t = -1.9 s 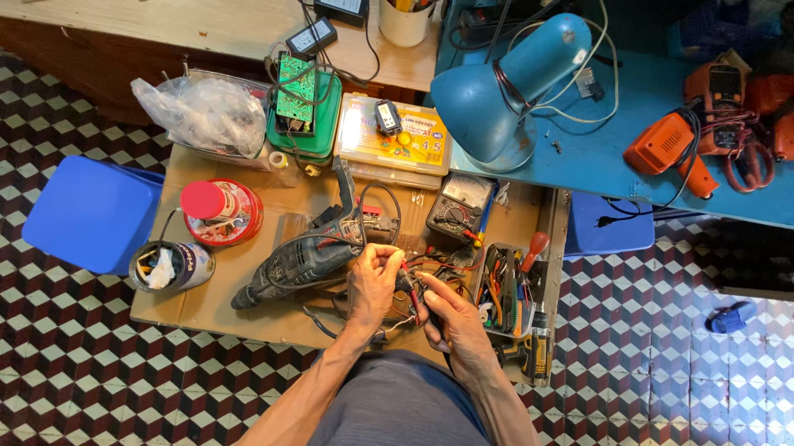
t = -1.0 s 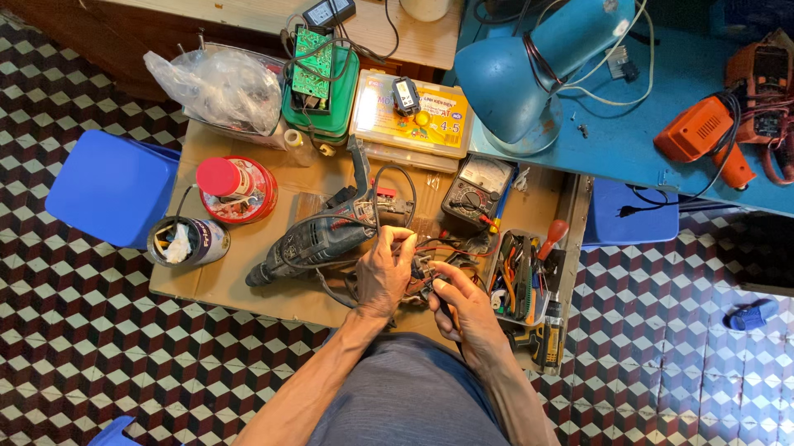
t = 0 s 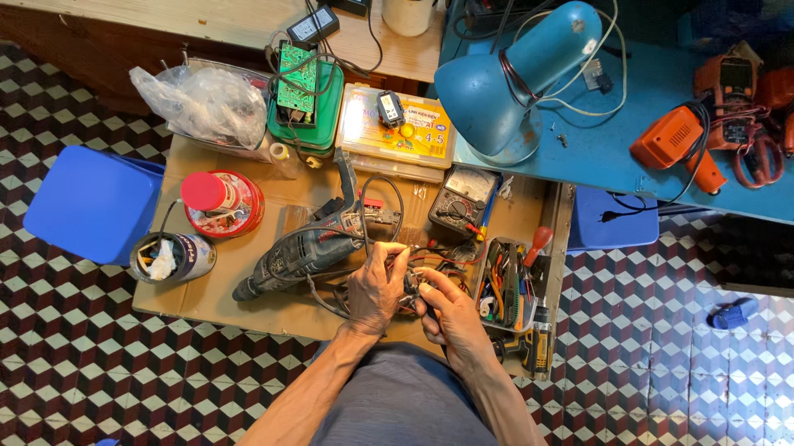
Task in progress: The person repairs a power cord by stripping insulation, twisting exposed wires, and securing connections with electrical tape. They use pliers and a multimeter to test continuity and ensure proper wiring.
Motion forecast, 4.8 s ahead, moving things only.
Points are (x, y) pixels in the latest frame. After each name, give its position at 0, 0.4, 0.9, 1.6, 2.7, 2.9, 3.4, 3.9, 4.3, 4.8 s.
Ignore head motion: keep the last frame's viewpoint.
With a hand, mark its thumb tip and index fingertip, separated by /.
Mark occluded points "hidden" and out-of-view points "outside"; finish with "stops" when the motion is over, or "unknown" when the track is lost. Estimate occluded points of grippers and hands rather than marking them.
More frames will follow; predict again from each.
black power cord with plug: (409, 284) (408, 283) (402, 278) (402, 282) (376, 267) (374, 264) (389, 280) (393, 277) (404, 278) (397, 280)
red multimeter probe: hidden hidden hidden hidden (439, 309) (407, 328) (429, 316) (428, 316) (424, 317) (431, 298)
left hand: (406, 253)/(396, 251) (403, 253)/(394, 249) (394, 245)/(385, 243) (394, 249)/(386, 249) (383, 243)/(383, 226) (378, 230)/(381, 222) (405, 250)/(413, 238) (407, 240)/(416, 236) (418, 248)/(423, 236) (408, 246)/(411, 240)
right hand: (427, 288)/(418, 271) (425, 288)/(417, 270) (425, 286)/(414, 274) (421, 290)/(410, 278) (425, 314)/(420, 303) (406, 336)/(398, 316) (415, 282)/(416, 301) (414, 282)/(413, 301) (408, 288)/(413, 307) (428, 275)/(425, 268)

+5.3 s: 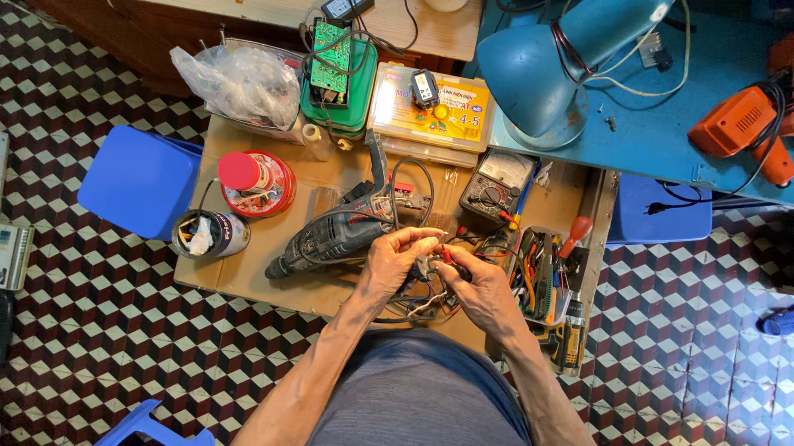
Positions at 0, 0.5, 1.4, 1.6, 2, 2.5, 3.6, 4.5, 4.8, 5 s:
black power cord with plug: (419, 273) (421, 274) (433, 269) stops
black multimeter probe: hidden hidden (477, 317) (465, 312) (460, 300) stops
left hand: (430, 242)/(438, 235) (433, 243)/(439, 239) (431, 232)/(427, 230) (436, 236)/(430, 233) (435, 236)/(430, 231) (434, 235)/(428, 230) (435, 237)/(429, 232) (427, 232)/(422, 227) stops
right hand: (439, 268)/(436, 249) (439, 268)/(434, 253) (471, 272)/(463, 253) (459, 272)/(450, 256) (457, 272)/(447, 253) (454, 273)/(446, 252) (456, 273)/(447, 255) (457, 277)/(442, 263) stops

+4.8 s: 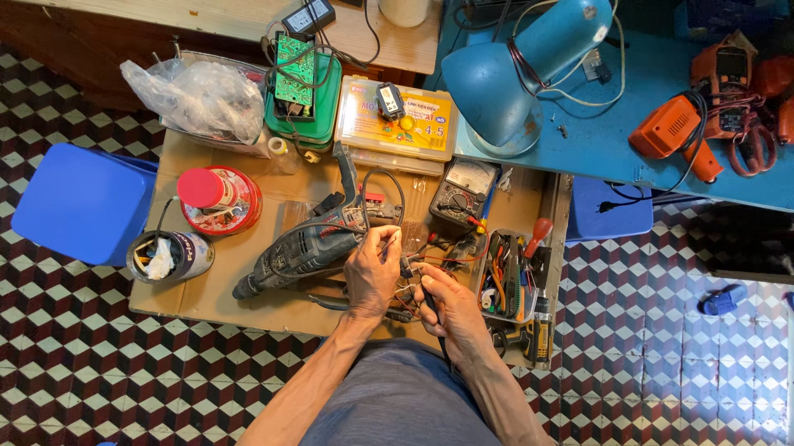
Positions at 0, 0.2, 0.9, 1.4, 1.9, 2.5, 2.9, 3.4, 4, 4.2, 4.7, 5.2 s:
black power cord with plug: (406, 270) (407, 270) (405, 270) (410, 272) (409, 272) (410, 270) (405, 274) (414, 284) (421, 286) (424, 288) (414, 275) (420, 269)
red multimeter probe: hidden hidden hidden hidden hidden hidden (415, 251) hidden hidden hidden (442, 279) (443, 278)
left hand: (398, 236)/(393, 232) (399, 234)/(393, 231) (399, 235)/(394, 232) (403, 241)/(397, 236) (403, 240)/(397, 236) (403, 239)/(398, 233) (408, 239)/(410, 235) (422, 246)/(424, 242) (433, 251)/(434, 247) (434, 252)/(435, 248) (423, 240)/(426, 236) (417, 235)/(417, 233)
right hand: (427, 280)/(413, 266) (428, 280)/(414, 265) (430, 275)/(417, 262) (427, 273)/(415, 258) (427, 275)/(412, 257) (427, 273)/(412, 256) (437, 267)/(417, 260) (430, 266)/(423, 262) (442, 269)/(429, 272) (445, 267)/(432, 273) (445, 261)/(437, 257) (435, 268)/(432, 262)

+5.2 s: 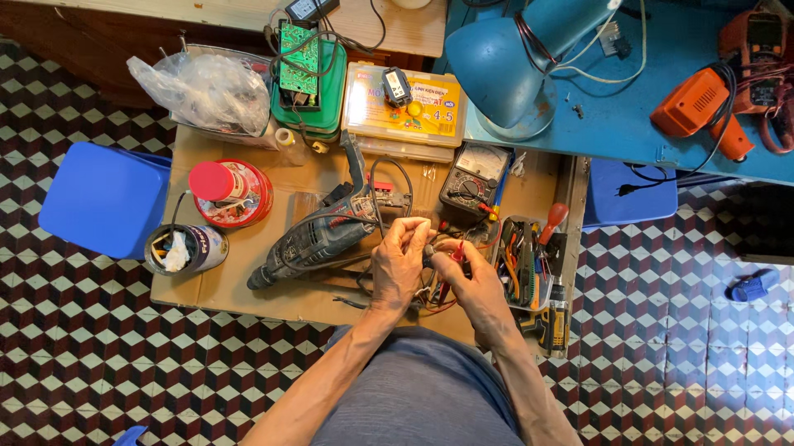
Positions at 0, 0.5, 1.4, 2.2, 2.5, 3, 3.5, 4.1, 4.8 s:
black power cord with plug: (428, 260) (427, 256) (433, 228) (408, 272) (402, 267) (409, 246) (426, 243) (357, 249) (382, 230)
red multimeter probe: (452, 270) (478, 259) (479, 239) (507, 340) (501, 310) (497, 282) (538, 275) (499, 263) (473, 256)
left hand: (425, 226)/(426, 224) (398, 216)/(403, 215) (409, 215)/(430, 215) (315, 173)/(338, 170) (327, 166)/(335, 162) (419, 279)/(417, 270) (410, 270)/(411, 265) (357, 198)/(372, 197) (384, 209)/(397, 211)
right hand: (444, 259)/(440, 253) (494, 240)/(476, 244) (498, 223)/(489, 225) (539, 319)/(524, 325) (528, 297)/(517, 295) (532, 260)/(515, 267) (581, 267)/(561, 271) (525, 267)/(519, 272) (423, 191)/(415, 191)

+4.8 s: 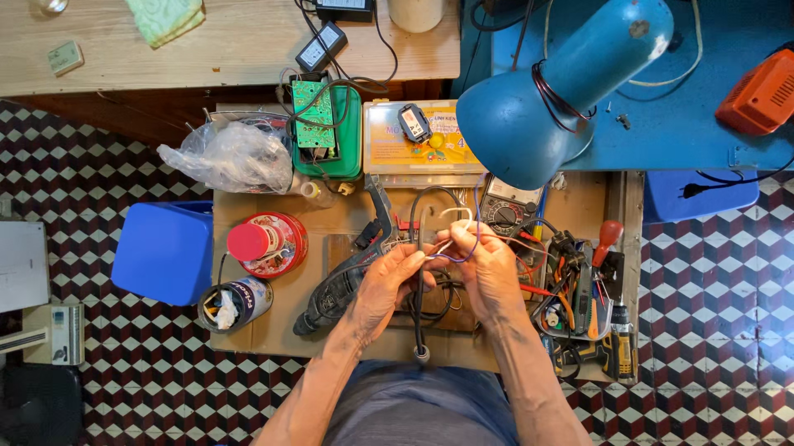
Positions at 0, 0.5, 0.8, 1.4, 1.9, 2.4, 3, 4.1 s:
black power cord with plug: (419, 279) (424, 278) (425, 281) (411, 277) (419, 270) (422, 273) (423, 275) (395, 280)
left hand: (418, 256)/(433, 252) (419, 256)/(436, 250) (418, 255)/(434, 250) (359, 229)/(367, 221) (392, 249)/(398, 237) (412, 265)/(415, 249) (425, 281)/(429, 260) (374, 262)/(397, 260)
right hand: (460, 229)/(451, 226) (464, 244)/(461, 234) (464, 242)/(459, 233) (445, 328)/(441, 306) (449, 308)/(444, 291) (451, 312)/(446, 295) (445, 315)/(445, 301) (392, 306)/(402, 285)

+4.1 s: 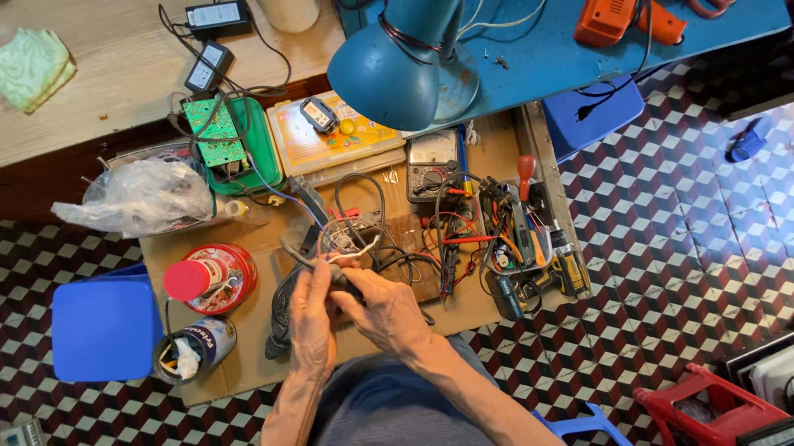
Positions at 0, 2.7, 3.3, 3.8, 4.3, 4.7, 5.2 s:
black power cord with plug: (337, 275) (249, 357) (306, 39) (444, 118) (358, 246) (391, 281) (410, 224)
left hand: (311, 262)/(335, 256) (261, 339)/(259, 345) (173, 290)/(180, 299) (365, 213)/(362, 209) (284, 211)/(293, 268) (278, 328)/(270, 326) (419, 239)/(422, 224)
right hand: (340, 299)/(346, 277) (383, 288)/(381, 293) (622, 170)/(610, 145) (512, 155)/(465, 165) (436, 242)/(438, 229) (462, 212)/(458, 209) (442, 313)/(427, 300)

